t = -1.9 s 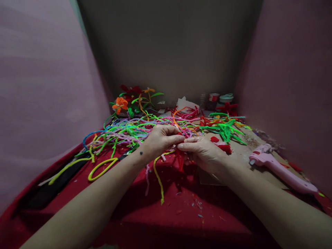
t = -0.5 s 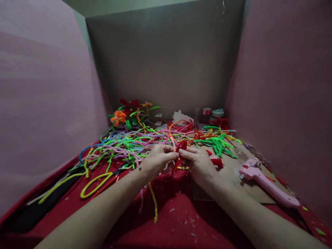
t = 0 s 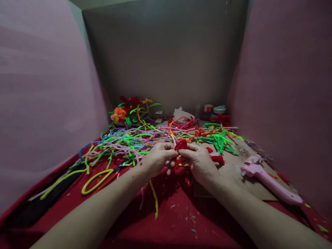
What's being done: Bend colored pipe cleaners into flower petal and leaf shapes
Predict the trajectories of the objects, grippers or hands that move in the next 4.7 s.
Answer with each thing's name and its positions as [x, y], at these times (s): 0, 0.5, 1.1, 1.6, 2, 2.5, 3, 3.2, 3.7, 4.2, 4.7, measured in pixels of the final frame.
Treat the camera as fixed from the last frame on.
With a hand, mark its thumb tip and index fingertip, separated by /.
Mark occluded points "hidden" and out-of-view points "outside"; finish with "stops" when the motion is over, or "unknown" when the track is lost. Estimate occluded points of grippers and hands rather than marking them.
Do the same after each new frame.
red pipe cleaner petal: [181, 146] [181, 144] [182, 145] [183, 146] [183, 146] [182, 151] [183, 151] [182, 143] [179, 139] stops
left hand: [179, 156]/[179, 155] [179, 152]/[175, 156] [181, 153]/[178, 156] [183, 153]/[178, 154] [184, 154]/[181, 150] [182, 161]/[181, 152] [181, 153]/[179, 155] [180, 148]/[178, 154] [177, 147]/[175, 149] [177, 148]/[178, 149] [180, 149]/[180, 147]
right hand: [178, 151]/[175, 148] [181, 147]/[181, 146] [181, 150]/[180, 150] [181, 150]/[181, 151] [181, 149]/[184, 149] [182, 146]/[185, 149] [182, 145]/[185, 146] [181, 148]/[181, 146] [181, 145]/[185, 145] [183, 143]/[188, 144] [181, 146]/[181, 149]

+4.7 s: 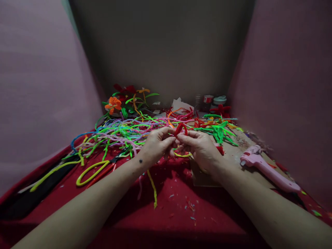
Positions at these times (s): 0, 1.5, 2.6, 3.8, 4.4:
red pipe cleaner petal: [181, 129] [187, 129] [173, 140] [173, 142] [180, 132]
left hand: [179, 139]/[180, 137] [185, 143]/[180, 148] [174, 136]/[172, 140] [175, 137]/[173, 141] [177, 143]/[172, 150]
right hand: [181, 136]/[180, 139] [183, 132]/[182, 134] [172, 143]/[171, 156] [174, 147]/[170, 153] [178, 138]/[182, 144]

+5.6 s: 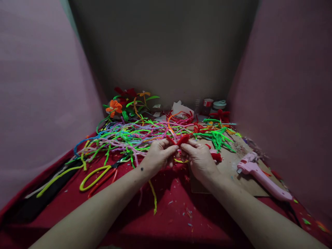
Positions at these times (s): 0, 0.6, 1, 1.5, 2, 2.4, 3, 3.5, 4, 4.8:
red pipe cleaner petal: [182, 140] [183, 142] [180, 142] [179, 142] [179, 142] [182, 143] [182, 146] [181, 146] [179, 148] [180, 145]

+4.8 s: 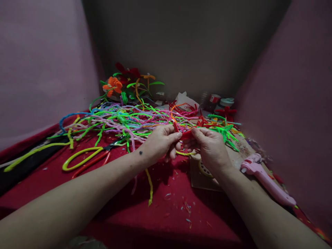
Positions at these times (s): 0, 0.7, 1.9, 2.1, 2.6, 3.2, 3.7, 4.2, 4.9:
red pipe cleaner petal: [187, 134] [188, 131] [191, 131] [192, 131] [195, 130] [191, 128] [187, 130] [183, 136] [180, 139]
left hand: [185, 135]/[183, 142] [185, 137]/[185, 141] [186, 138]/[185, 142] [187, 138]/[185, 142] [184, 134]/[180, 132] [186, 139]/[180, 139] [182, 123]/[181, 123] [187, 133]/[181, 139] [186, 133]/[178, 141]
right hand: [191, 129]/[188, 136] [188, 131]/[186, 135] [188, 131]/[188, 137] [189, 131]/[187, 136] [190, 130]/[190, 135] [186, 134]/[185, 136] [182, 136]/[185, 147] [178, 142]/[186, 153] [176, 144]/[185, 155]

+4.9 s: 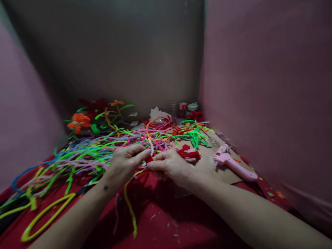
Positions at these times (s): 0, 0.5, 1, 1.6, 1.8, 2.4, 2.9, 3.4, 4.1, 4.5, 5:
red pipe cleaner petal: [149, 160] [150, 157] [158, 145] [160, 144] [159, 145] [162, 146] [166, 141] [166, 140] [163, 146] stops
left hand: [153, 152]/[149, 162] [151, 150]/[151, 152] [155, 152]/[150, 158] [160, 160]/[158, 159] [160, 159]/[161, 162] [159, 158]/[158, 162] [155, 165]/[156, 166] [138, 157]/[139, 162] [157, 155]/[157, 154] [153, 156]/[155, 158] [153, 154]/[154, 157]
right hand: [145, 167]/[157, 174] [149, 164]/[158, 171] [155, 152]/[157, 157] [156, 151]/[157, 149] [154, 153]/[155, 153] [157, 153]/[157, 152] [160, 145]/[163, 147] [160, 145]/[162, 148] [156, 152]/[156, 150] [156, 154]/[159, 158] [157, 154]/[156, 157]

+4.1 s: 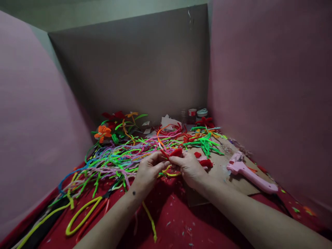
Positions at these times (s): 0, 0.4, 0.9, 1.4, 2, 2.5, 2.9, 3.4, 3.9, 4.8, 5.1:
red pipe cleaner petal: [175, 154] [175, 156] [175, 156] [172, 162] [177, 157] [174, 157] [177, 155] [174, 157] [173, 159] [179, 158] [195, 155]
left hand: [170, 162]/[169, 161] [166, 163]/[168, 165] [166, 162]/[167, 165] [168, 167]/[165, 172] [168, 167]/[168, 166] [167, 166]/[165, 178] [164, 170]/[165, 171] [169, 168]/[171, 175] [170, 169]/[172, 176] [172, 160]/[172, 165] [189, 156]/[189, 159]
right hand: [169, 160]/[169, 158] [169, 162]/[172, 165] [170, 162]/[169, 164] [169, 165]/[168, 170] [171, 164]/[178, 166] [169, 164]/[169, 166] [170, 161]/[172, 163] [170, 155]/[173, 162] [174, 150]/[173, 156] [147, 217]/[155, 215] [147, 221]/[156, 219]

